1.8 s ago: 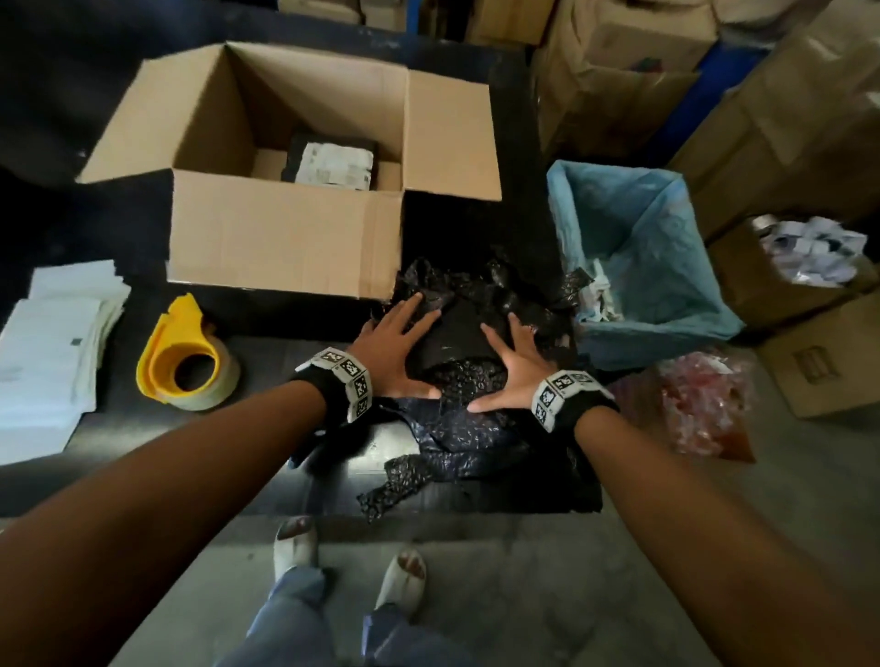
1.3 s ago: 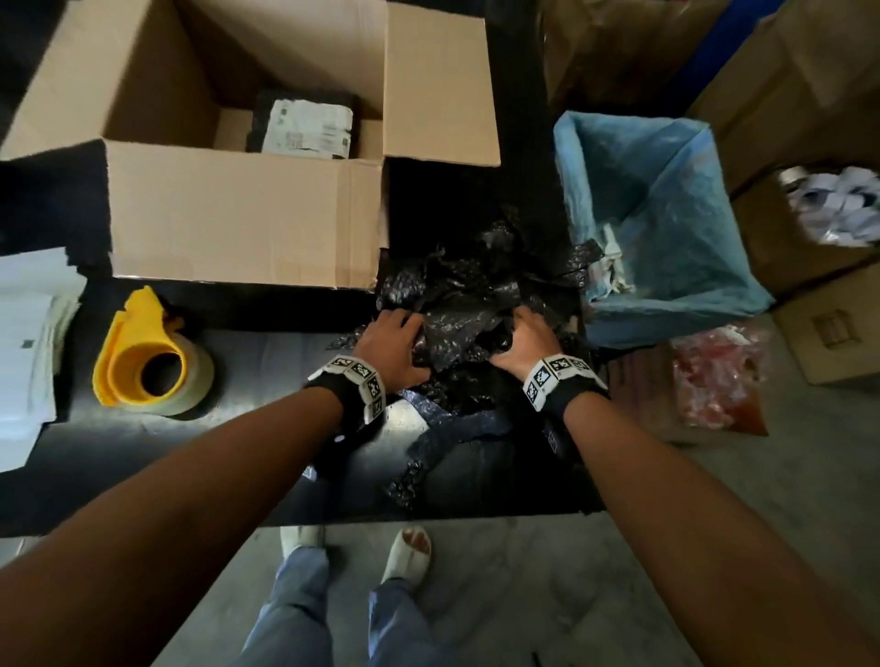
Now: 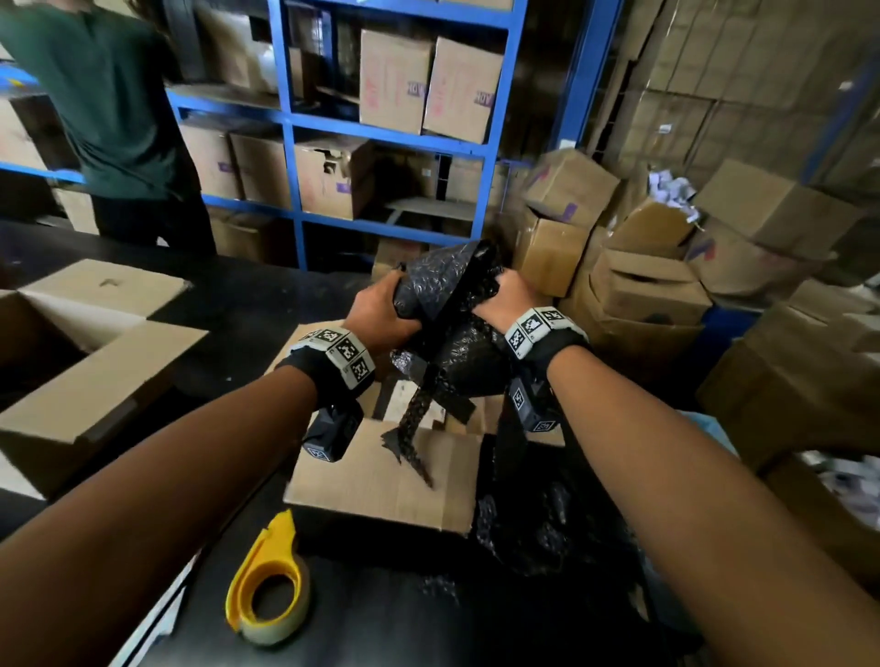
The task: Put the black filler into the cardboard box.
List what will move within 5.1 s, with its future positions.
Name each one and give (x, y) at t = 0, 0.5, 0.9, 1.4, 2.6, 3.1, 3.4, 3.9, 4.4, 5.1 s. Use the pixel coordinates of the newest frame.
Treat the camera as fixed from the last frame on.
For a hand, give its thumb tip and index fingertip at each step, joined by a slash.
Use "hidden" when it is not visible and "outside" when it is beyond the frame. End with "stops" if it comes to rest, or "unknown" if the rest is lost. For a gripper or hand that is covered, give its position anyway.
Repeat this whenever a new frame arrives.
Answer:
large bunch of black bubble-wrap filler: (451, 323) (409, 343) (413, 387) (413, 401) (398, 389) stops
left hand: (420, 323)/(411, 284) (382, 335)/(381, 309) (405, 364)/(375, 363) (376, 406)/(406, 386) unknown
right hand: (466, 309)/(476, 303) (414, 340)/(432, 335) (435, 381)/(443, 373) (440, 402)/(440, 389) unknown

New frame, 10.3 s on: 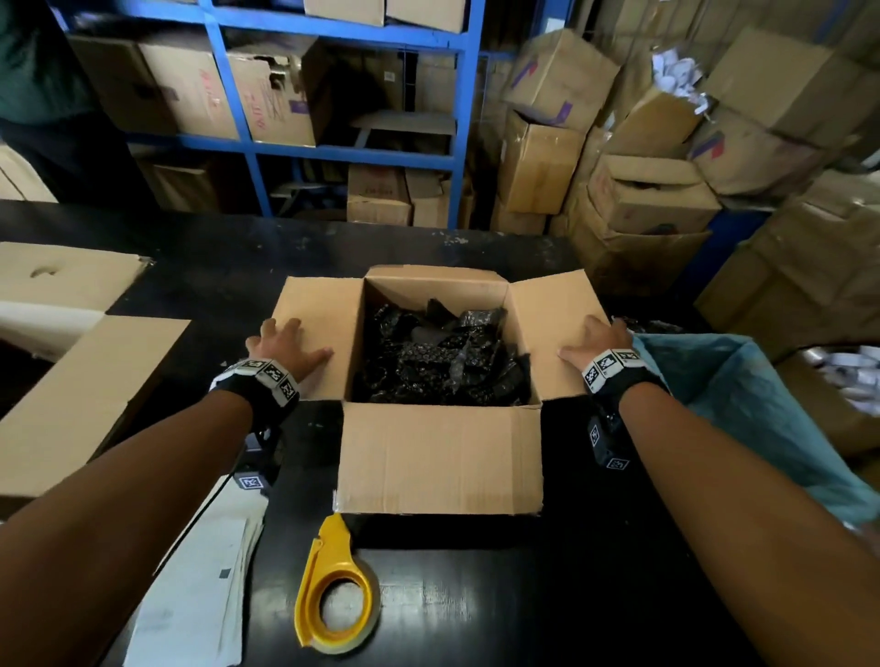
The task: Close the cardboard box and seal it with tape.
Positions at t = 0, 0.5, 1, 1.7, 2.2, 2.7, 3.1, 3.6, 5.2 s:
cardboard box: (440, 389) (433, 392) (437, 393) (441, 373) (442, 361) (439, 357) (440, 344) (442, 360) (440, 371)
left hand: (330, 352)/(300, 322) (376, 314)/(370, 281) (349, 443)/(387, 392) (369, 369)/(337, 305) (378, 369)/(369, 341) (390, 334)/(381, 315) (393, 331)/(383, 308) (395, 337)/(380, 291) unknown
right hand: (559, 354)/(585, 335) (492, 316)/(502, 298) (508, 413)/(501, 397) (538, 352)/(559, 310) (503, 361)/(508, 336) (491, 278)/(499, 276) (501, 274)/(515, 232) (491, 305)/(493, 293) unknown

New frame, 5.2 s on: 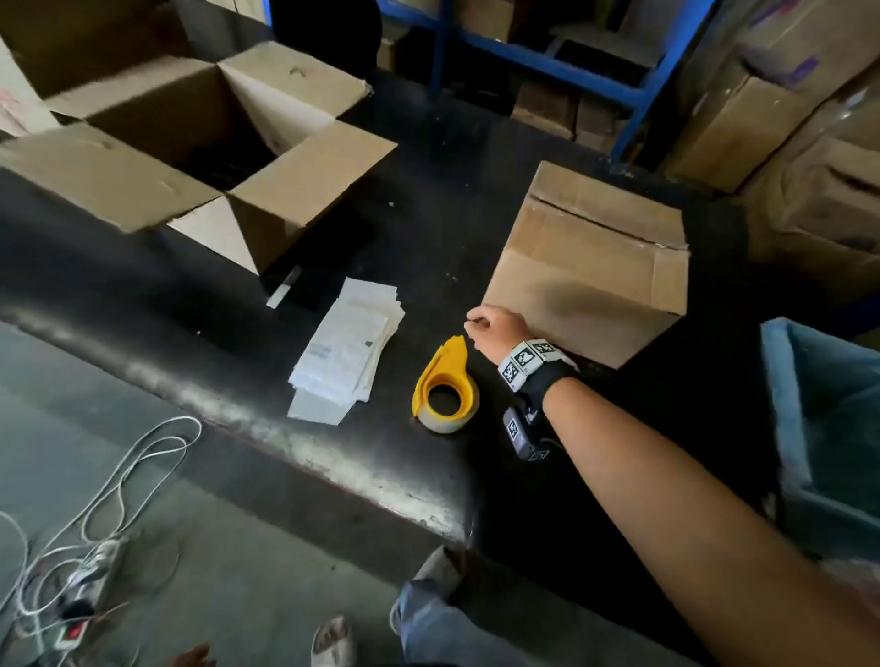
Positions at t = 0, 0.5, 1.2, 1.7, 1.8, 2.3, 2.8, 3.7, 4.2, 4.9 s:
yellow tape dispenser: (444, 389) hidden hidden hidden hidden (588, 170) (571, 176) (567, 169) (581, 175) (619, 179)

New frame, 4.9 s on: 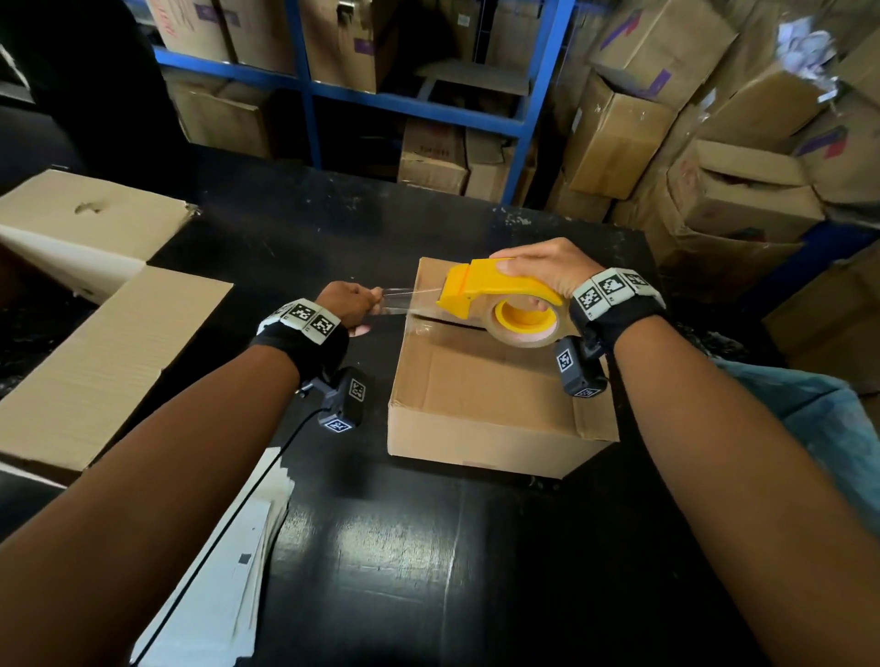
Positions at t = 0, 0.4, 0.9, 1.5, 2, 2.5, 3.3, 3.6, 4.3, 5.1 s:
yellow tape dispenser: (505, 298) (524, 309) (524, 316) (521, 320) (522, 324) (582, 329) (646, 346) (643, 347) (670, 354) (662, 370)
left hand: (381, 286)/(383, 301) (391, 300)/(395, 313) (406, 323)/(401, 338) (443, 339)/(435, 307) (468, 359)/(443, 319) (460, 358)/(445, 320) (574, 371)/(550, 329) (592, 384)/(559, 340) (610, 388)/(570, 340) (614, 376)/(597, 344)
right hand: (499, 266)/(489, 260) (521, 279)/(511, 272) (516, 287)/(510, 281) (511, 293)/(500, 283) (509, 294)/(496, 291) (572, 299)/(556, 292) (636, 316)/(619, 307) (633, 319)/(617, 311) (663, 325)/(645, 315) (654, 339)/(639, 335)

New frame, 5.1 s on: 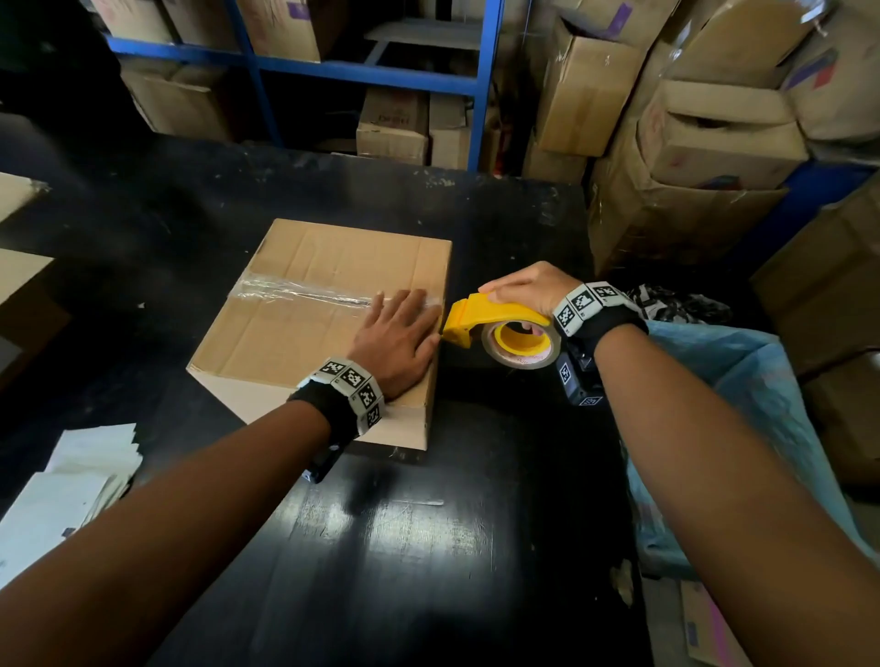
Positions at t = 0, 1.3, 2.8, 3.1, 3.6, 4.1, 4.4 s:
yellow tape dispenser: (503, 327) (500, 316) (519, 362) (512, 373) (507, 349) (510, 362) (501, 402)
left hand: (438, 335)/(438, 303) (437, 337)/(440, 304) (434, 332)/(440, 300) (442, 339)/(447, 306) (463, 358)/(459, 321) (466, 354)/(436, 353) (409, 348)/(406, 304)
right hand: (489, 293)/(481, 290) (476, 291)/(467, 284) (480, 320)/(502, 337) (493, 338)/(496, 343) (504, 327)/(504, 315) (519, 362)/(521, 330) (499, 418)/(513, 366)

